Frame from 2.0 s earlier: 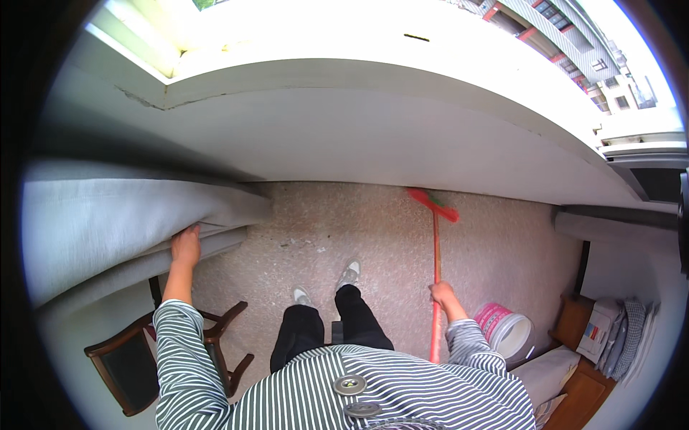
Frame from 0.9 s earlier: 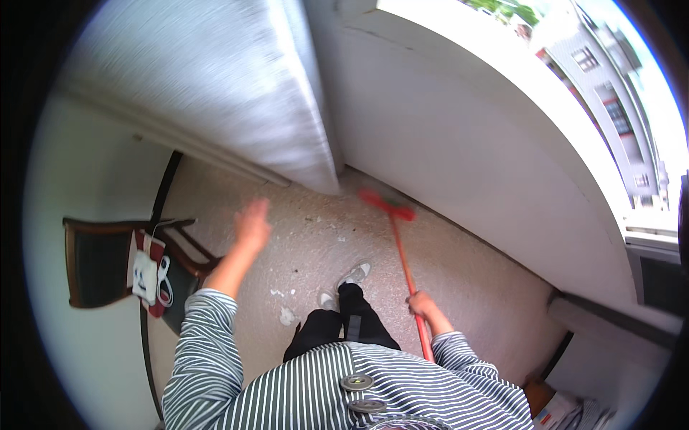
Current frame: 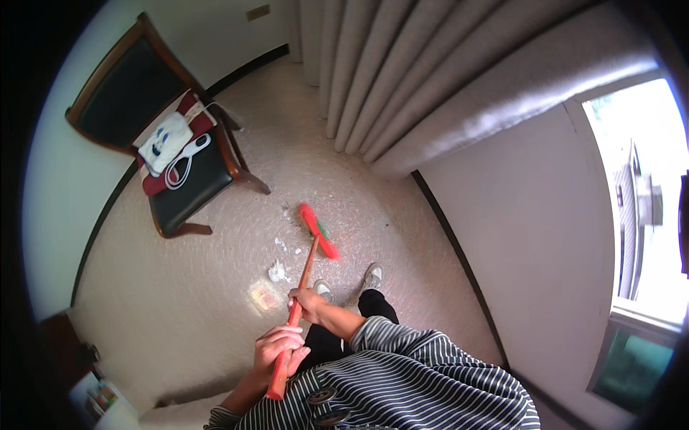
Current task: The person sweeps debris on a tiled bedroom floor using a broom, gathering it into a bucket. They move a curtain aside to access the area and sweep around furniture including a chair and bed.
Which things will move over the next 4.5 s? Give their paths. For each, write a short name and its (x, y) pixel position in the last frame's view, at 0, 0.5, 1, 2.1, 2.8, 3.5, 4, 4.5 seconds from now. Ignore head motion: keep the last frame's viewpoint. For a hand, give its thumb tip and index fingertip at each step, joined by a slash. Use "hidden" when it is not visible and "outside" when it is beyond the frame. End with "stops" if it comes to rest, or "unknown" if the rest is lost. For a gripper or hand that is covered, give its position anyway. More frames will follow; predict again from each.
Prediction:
red broom with orange handle: (308, 269) (364, 207) (293, 275) (256, 339) (272, 351) (346, 313) (381, 350) (289, 366)
crumpled white tissue: (277, 272) (277, 272) (277, 272) (277, 272) (272, 282) (202, 244) stops
left hand: (309, 349)/(300, 347) (353, 269)/(347, 265) (323, 347)/(314, 346) (267, 414)/(259, 412) (270, 429)/outside (332, 393)/(333, 391) (350, 411)/(350, 410) (261, 412)/(260, 412)
right hand: (290, 293)/(290, 295) (348, 231)/(348, 233) (291, 303)/(292, 306) (263, 353)/(265, 354) (259, 364)/(259, 366) (321, 332)/(321, 334) (359, 353)/(358, 355) (282, 355)/(281, 355)

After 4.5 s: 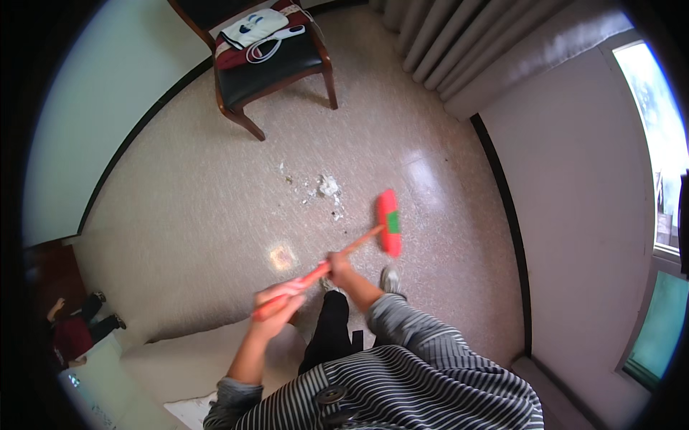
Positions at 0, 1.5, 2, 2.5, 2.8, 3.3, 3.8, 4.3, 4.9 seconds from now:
red broom with orange handle: (351, 248) (282, 132) (233, 171) (266, 200) (181, 237) (157, 216) (130, 196) (185, 196) (113, 242)
crumpled white tissue: (327, 186) (327, 186) (327, 186) (327, 186) (327, 186) (327, 186) (175, 173) (150, 196) (150, 196)
left hand: (307, 297)/(307, 293) (229, 193)/(225, 190) (198, 230)/(195, 231) (211, 246)/(210, 247) (135, 278)/(135, 283) (115, 271)/(115, 274) (96, 239)/(96, 246) (141, 240)/(138, 238) (86, 277)/(83, 278)
right hand: (333, 252)/(330, 254) (267, 167)/(267, 174) (228, 210)/(228, 216) (274, 217)/(274, 220) (186, 256)/(187, 258) (173, 233)/(174, 237) (137, 224)/(138, 226) (206, 216)/(207, 218) (118, 255)/(118, 256)

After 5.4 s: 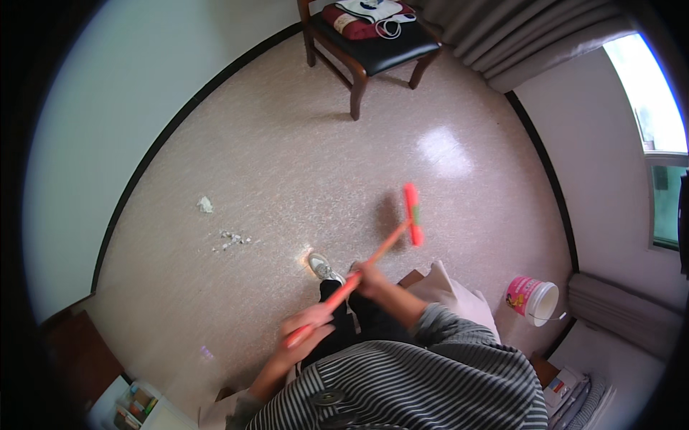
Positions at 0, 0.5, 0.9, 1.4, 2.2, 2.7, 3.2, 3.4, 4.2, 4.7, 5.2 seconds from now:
red broom with orange handle: (379, 253) (329, 270) (214, 302) (414, 208) (491, 85) (451, 25) (430, 9) (461, 35) (455, 44) (461, 57) (441, 45)
white power cord with plug: (394, 10) (394, 10) (394, 10) (394, 10) (394, 10) (394, 10) (394, 10) (394, 10) (393, 7) (382, 23) (408, 7)
left hand: (329, 328)/(325, 322) (273, 341)/(267, 339) (204, 375)/(197, 375) (380, 299)/(384, 277) (454, 32)/(447, 27) (443, 7)/(435, 6) (471, 12)/(463, 12) (470, 9)/(462, 9) (412, 8)/(407, 4) (392, 19)/(390, 21) outside
right hand: (353, 266)/(352, 268) (296, 282)/(295, 287) (211, 294)/(212, 297) (375, 202)/(372, 205) (498, 114)/(499, 121) (475, 44)/(479, 49) (452, 25)/(453, 27) (494, 48)/(493, 51) (493, 65)/(492, 62) (492, 69)/(499, 76) (467, 58)/(472, 65)

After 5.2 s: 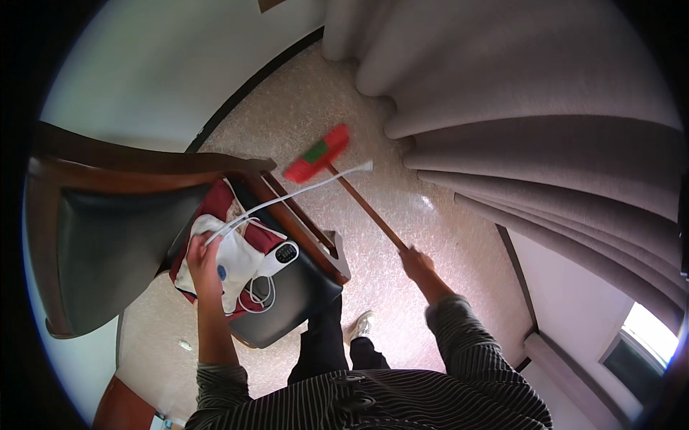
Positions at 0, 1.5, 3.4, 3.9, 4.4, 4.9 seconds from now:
red broom with orange handle: (366, 207) (413, 235) (340, 380) (347, 369) (323, 370) (309, 355)
wooden chair with black padding: (183, 247) (183, 247) (183, 247) (183, 247) (183, 247) (175, 222)
white power cord with plug: (282, 198) (206, 218) (238, 200) stops
left hand: (217, 237)/(216, 235) (185, 266)/(162, 268) unknown
right hand: (403, 255)/(412, 255) (424, 289)/(426, 296) (327, 398)/(328, 397) (350, 380)/(352, 377) (321, 374)/(324, 371) (283, 382)/(287, 382)

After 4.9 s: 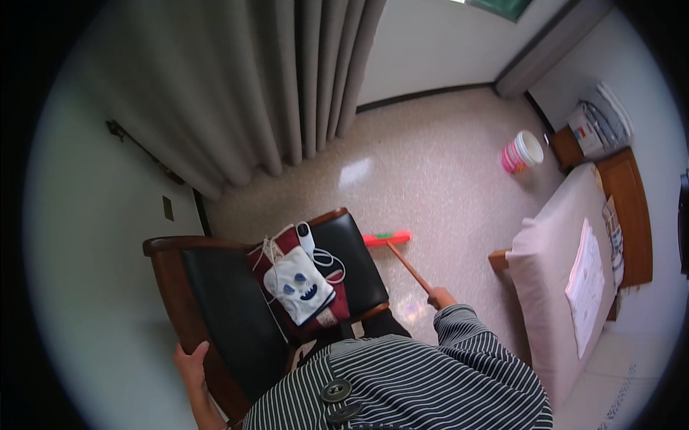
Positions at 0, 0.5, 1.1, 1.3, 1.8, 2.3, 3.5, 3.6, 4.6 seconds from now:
red broom with orange handle: (409, 268) (436, 286) (444, 270) (436, 264) (436, 292) (418, 286) (454, 303) (453, 295) (465, 259)
wooden chair with black padding: (258, 301) (261, 310) (251, 305) (249, 310) (245, 300) (239, 297) (247, 270) stops
left hand: (205, 345)/(194, 333) (198, 348)/(188, 338) (194, 352)/(178, 346) (195, 359)/(183, 352) (195, 346)/(180, 342) (188, 339)/(187, 336) (346, 330)/(341, 316) (346, 328)/(342, 314) (425, 291)/(429, 280)
right hand: (429, 300)/(432, 297) (457, 320)/(457, 318) (461, 305)/(466, 306) (457, 299)/(457, 299) (449, 328)/(451, 327) (430, 318)/(434, 324) (459, 340)/(458, 343) (457, 329)/(456, 332) (471, 292)/(469, 296)

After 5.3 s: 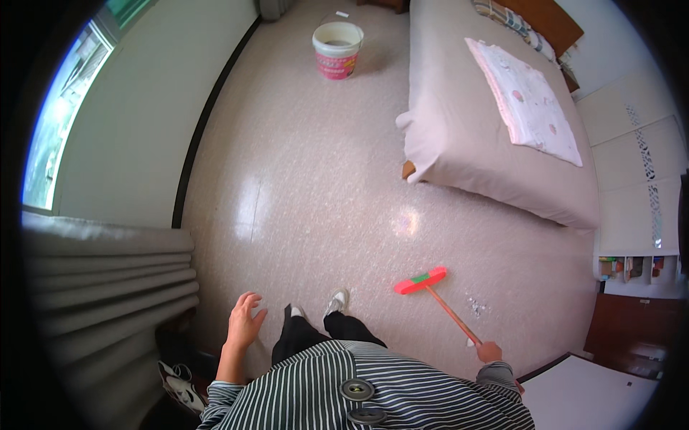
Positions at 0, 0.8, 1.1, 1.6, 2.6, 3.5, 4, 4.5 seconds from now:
red broom with orange handle: (452, 315) (387, 146) (388, 119) (402, 41) (412, 42) (411, 111) (386, 126) (342, 115)
left hand: (262, 311)/(258, 299) (231, 151)/(228, 141) (304, 60)/(302, 57) (312, 36)/(309, 36) (347, 55)/(336, 56) (320, 60)/(313, 61) (304, 91)/(301, 87) (274, 86)/(270, 88)
right hand: (478, 344)/(484, 349) (398, 174)/(402, 189) (412, 145)/(416, 160) (405, 56)/(406, 61) (410, 53)/(410, 59) (403, 108)/(402, 117) (354, 140)/(349, 153) (324, 139)/(323, 157)

